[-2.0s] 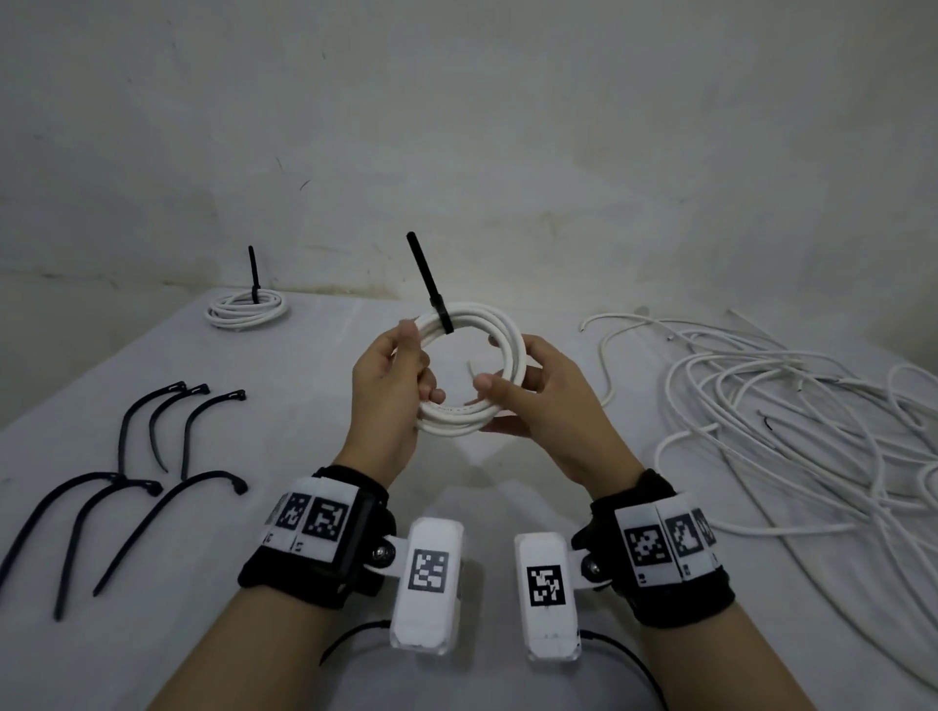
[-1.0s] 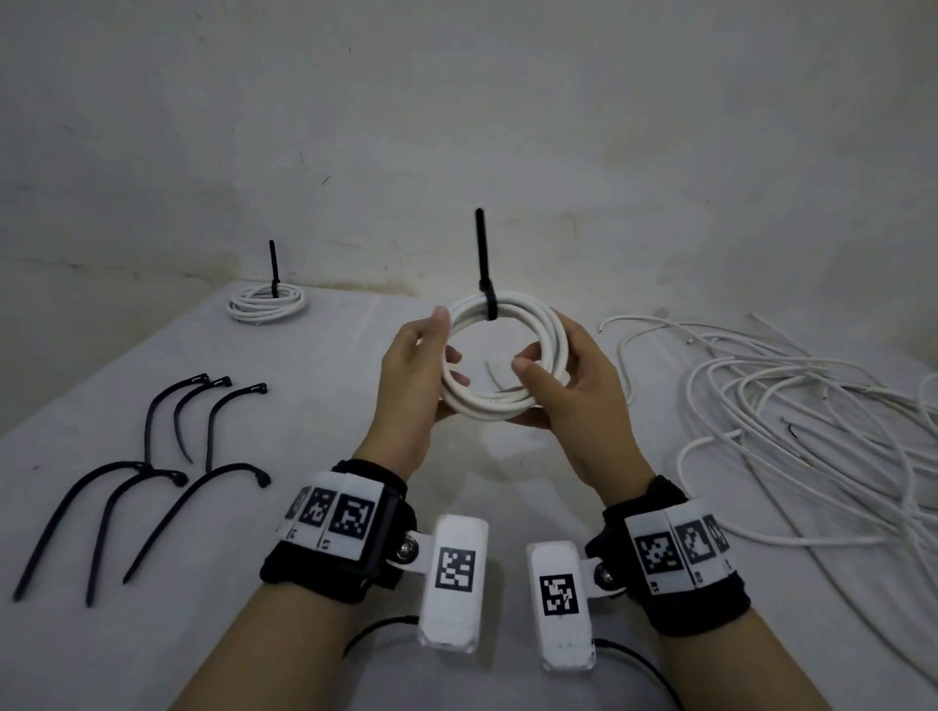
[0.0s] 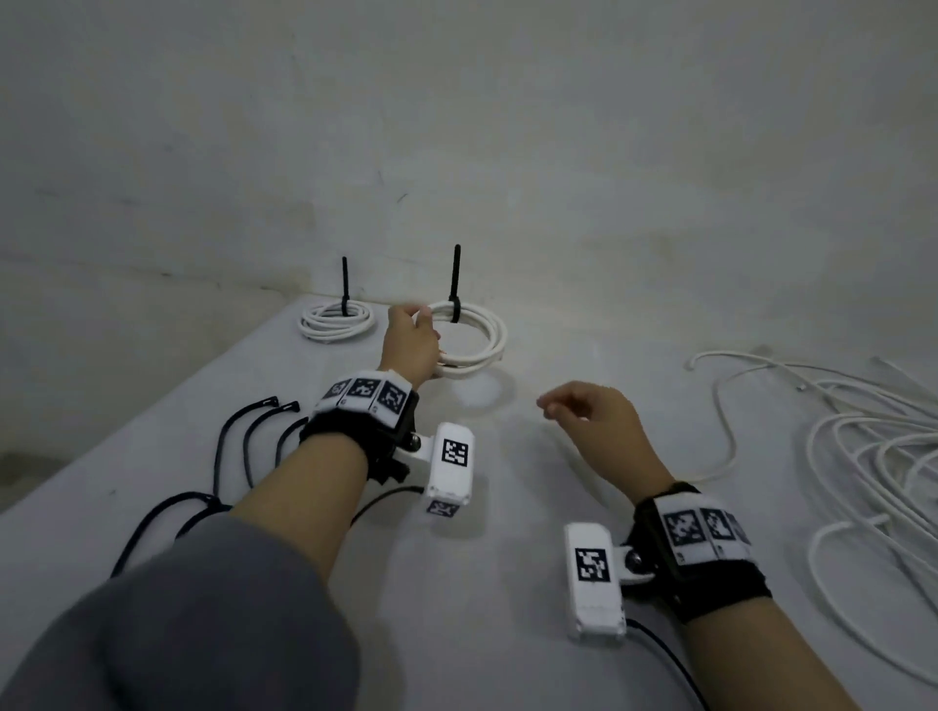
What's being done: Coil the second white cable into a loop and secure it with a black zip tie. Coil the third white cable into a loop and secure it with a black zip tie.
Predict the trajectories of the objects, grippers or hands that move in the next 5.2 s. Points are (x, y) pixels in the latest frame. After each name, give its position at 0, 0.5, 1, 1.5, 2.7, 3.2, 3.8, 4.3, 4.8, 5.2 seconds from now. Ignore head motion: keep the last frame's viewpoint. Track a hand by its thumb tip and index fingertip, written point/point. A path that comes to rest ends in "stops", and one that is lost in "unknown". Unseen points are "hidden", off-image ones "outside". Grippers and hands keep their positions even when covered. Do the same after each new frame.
white cable coil with black zip tie: (462, 337) (427, 333) (427, 333) (423, 332) (415, 333) stops
long white cable: (721, 387) (721, 387) (721, 387) (721, 387) (627, 334) (564, 329) (595, 374) (505, 308) (503, 421) (567, 407)
left hand: (423, 305)/(425, 309) (399, 316)/(393, 322) (450, 333)/(410, 320) (422, 317)/(416, 317) (630, 293)/(596, 347) (493, 227)/(525, 257) (602, 342)/(614, 406) (434, 310)/(462, 325) (445, 330)/(478, 343) (555, 365)/(593, 411)
right hand: (554, 405)/(539, 407) (523, 438)/(509, 433) (522, 432)/(510, 432) (526, 426)/(511, 430) (685, 349)/(691, 362) (668, 413)/(650, 413) (632, 361)/(684, 335) (736, 404)/(716, 406) (614, 491)/(598, 498) (602, 353)/(610, 361)

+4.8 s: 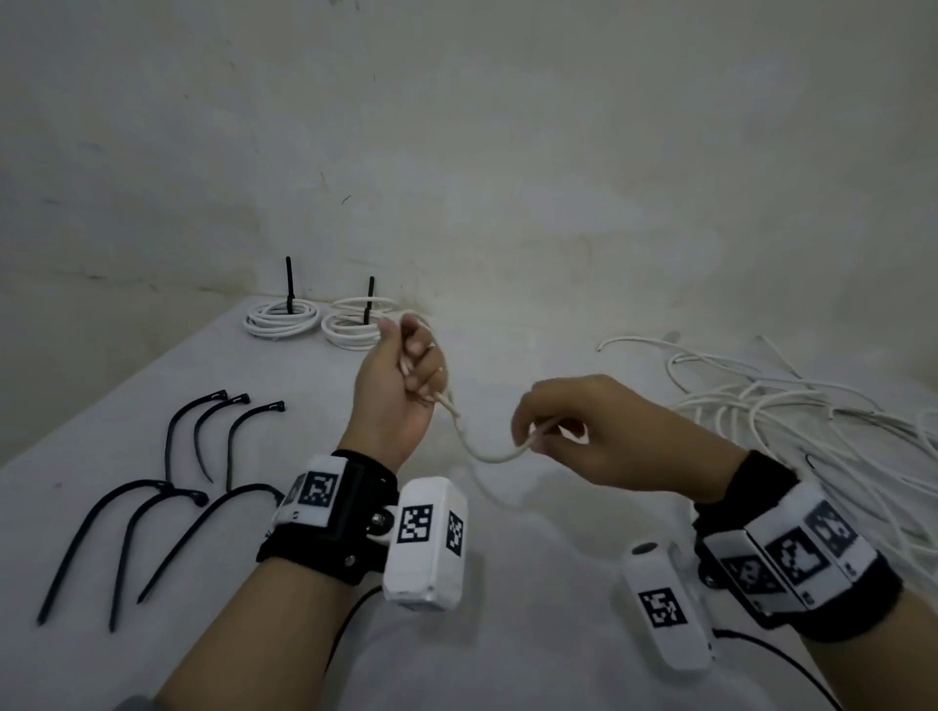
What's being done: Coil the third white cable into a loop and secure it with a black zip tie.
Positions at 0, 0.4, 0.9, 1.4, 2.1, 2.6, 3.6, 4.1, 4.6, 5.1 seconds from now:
long white cable: (447, 403) (507, 387) (480, 376) (476, 389) (440, 380) (455, 389) (491, 384) (418, 354) (523, 415) (473, 362)
left hand: (387, 315)/(416, 324) (482, 339)/(512, 374) (455, 325)/(461, 356) (451, 338)/(466, 368) (430, 336)/(456, 359) (448, 348)/(488, 365) (459, 336)/(478, 370) (372, 309)/(388, 326) (510, 353)/(538, 392) (440, 306)/(454, 337)
right hand: (532, 439)/(519, 445) (517, 325)/(524, 332) (668, 385)/(663, 394) (718, 273)/(712, 285) (738, 389)/(738, 395) (826, 237)/(840, 232) (556, 368)/(545, 351) (598, 450)/(543, 431) (553, 356)/(579, 364) (627, 432)/(614, 452)

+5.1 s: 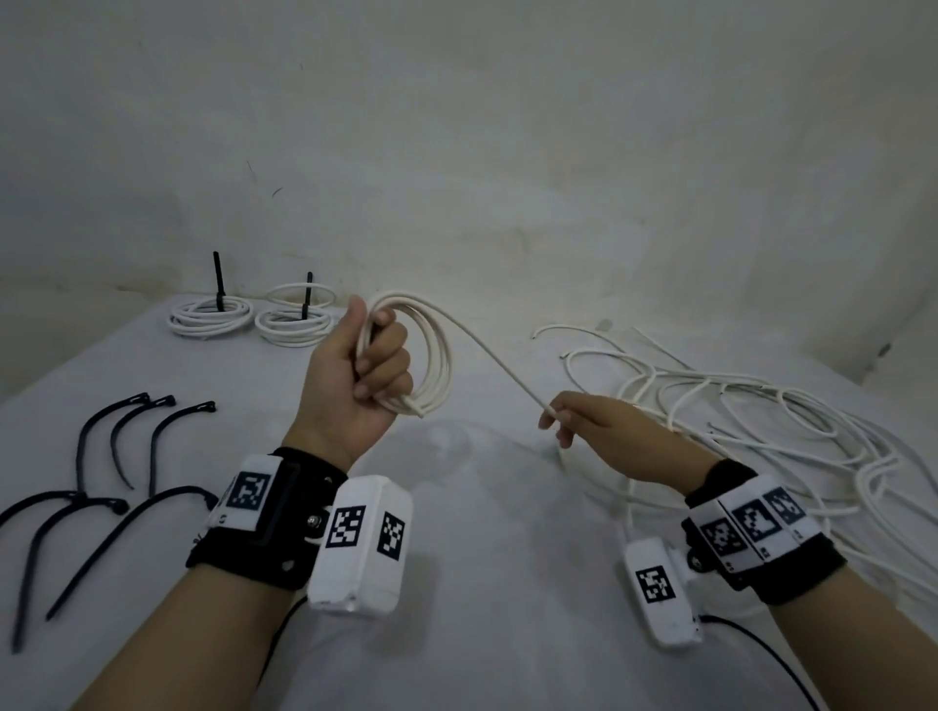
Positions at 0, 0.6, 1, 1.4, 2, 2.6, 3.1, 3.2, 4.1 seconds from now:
long white cable: (410, 352) (458, 403) (463, 425) (485, 436) (466, 414) (400, 348) (406, 382) (430, 397) (474, 417)
left hand: (369, 295)/(384, 324) (448, 339)/(456, 379) (464, 357)/(487, 395) (497, 375)/(487, 411) (456, 357)/(447, 384) (350, 299)/(365, 329) (355, 318)/(378, 340) (394, 325)/(412, 356) (473, 366)/(464, 386)
right hand: (558, 411)/(547, 430) (503, 410)/(476, 423) (485, 425)/(478, 426) (533, 411)/(529, 401) (649, 247)/(649, 243) (646, 336)/(650, 329) (524, 486)/(516, 492) (501, 463)/(491, 465) (493, 413)/(474, 358)

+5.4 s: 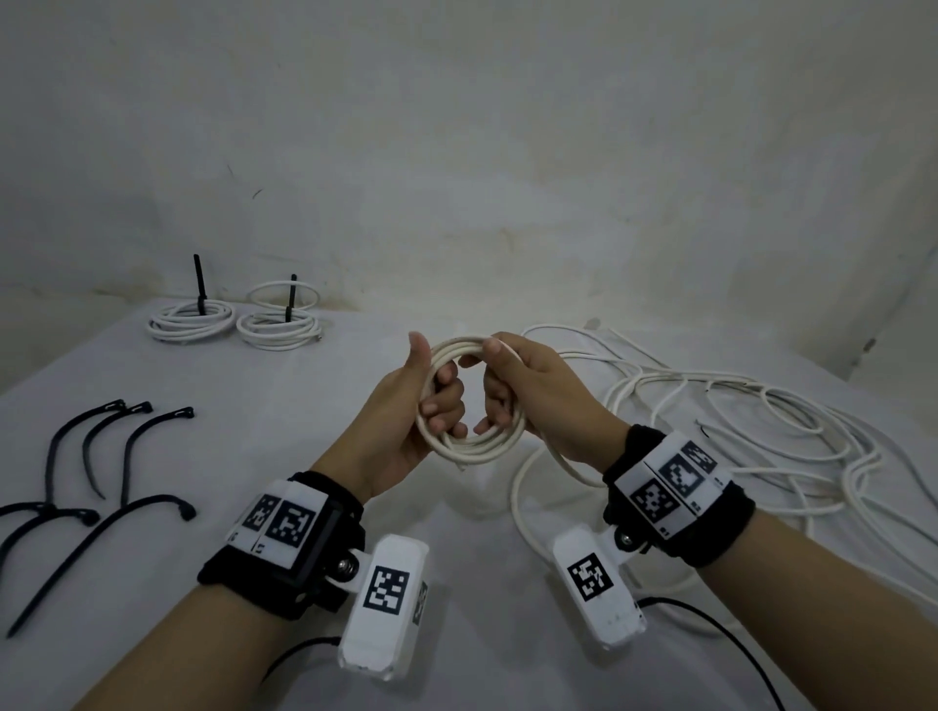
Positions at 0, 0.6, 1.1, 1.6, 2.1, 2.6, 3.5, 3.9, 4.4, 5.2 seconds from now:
long white cable: (471, 400) (406, 359) (382, 356) (440, 390) (462, 414) (440, 396) (446, 395) (477, 424) stops
left hand: (416, 327)/(445, 382) (352, 313)/(361, 355) (311, 307)/(342, 349) (398, 320)/(427, 367) (446, 336)/(454, 387) (428, 343)/(423, 368) (449, 347)/(451, 386) (436, 329)/(484, 399) (488, 385)/(491, 394) (445, 336)/(451, 399)
right hand: (481, 338)/(462, 367) (590, 414)/(591, 423) (649, 307)/(639, 304) (484, 450)/(458, 464) (525, 343)/(537, 351) (642, 294)/(647, 297) (476, 458)/(447, 463) (470, 371)/(492, 357) (505, 376)/(479, 357) (483, 354)/(471, 366)

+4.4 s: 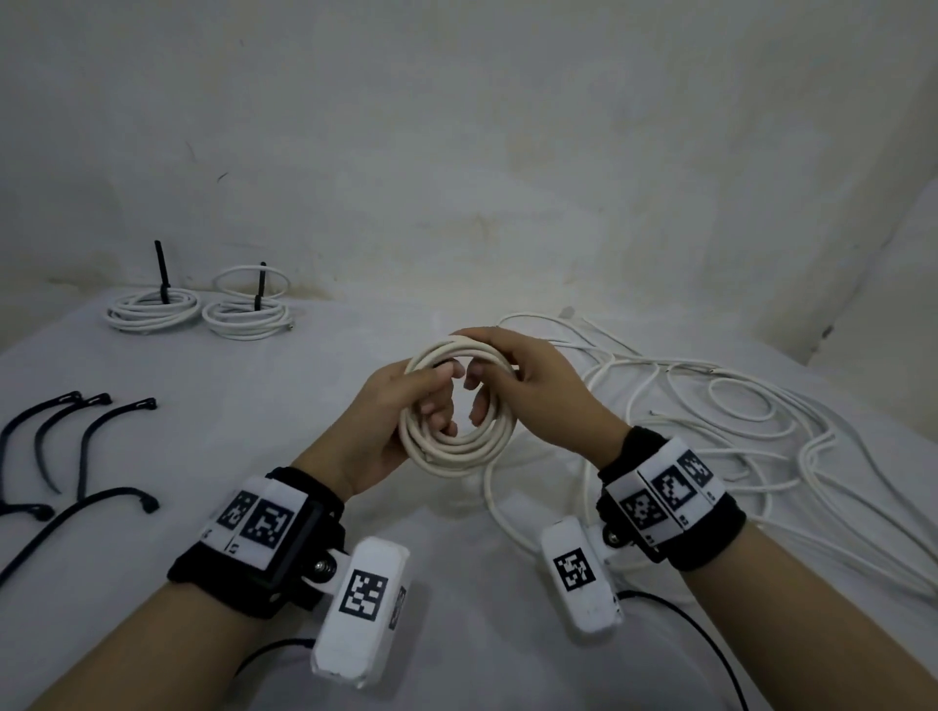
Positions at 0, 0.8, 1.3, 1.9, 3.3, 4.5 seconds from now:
long white cable: (457, 406) (452, 405) (427, 396) (398, 371) (445, 399) (449, 387)
left hand: (458, 370)/(461, 379) (414, 321)/(421, 384) (396, 315)/(401, 366) (342, 305)/(356, 351) (435, 342)/(439, 361) (425, 337)/(450, 364)
right hand: (476, 362)/(450, 343) (453, 340)/(442, 352) (455, 371)/(449, 367) (636, 239)/(623, 240) (471, 342)/(458, 328) (468, 340)/(451, 329)

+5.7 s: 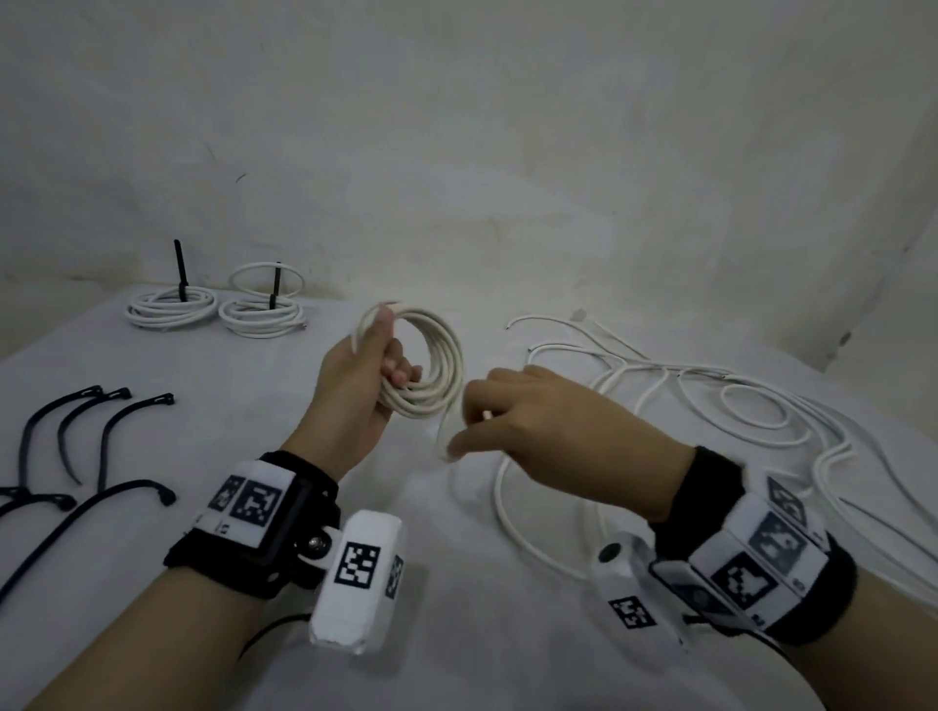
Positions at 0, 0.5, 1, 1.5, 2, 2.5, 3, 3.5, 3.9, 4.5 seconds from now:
long white cable: (413, 361) (452, 419) (433, 402) (432, 401) (430, 404) (426, 392) (441, 398) (421, 402) (403, 374) (420, 391)
left hand: (381, 307)/(399, 334) (445, 313)/(449, 381) (418, 322)/(425, 365) (430, 351)/(432, 326) (415, 343)/(443, 346) (405, 331)/(428, 333) (427, 333)/(440, 328) (409, 323)/(431, 342) (378, 299)/(394, 334) (412, 311)/(417, 349)
right hand: (505, 424)/(458, 444) (445, 353)/(456, 354) (432, 364)/(428, 298) (448, 352)/(442, 350) (459, 347)/(442, 344) (446, 372)/(450, 352) (449, 378)/(471, 333) (436, 329)/(422, 334) (434, 314)/(421, 355) (458, 320)/(452, 375)

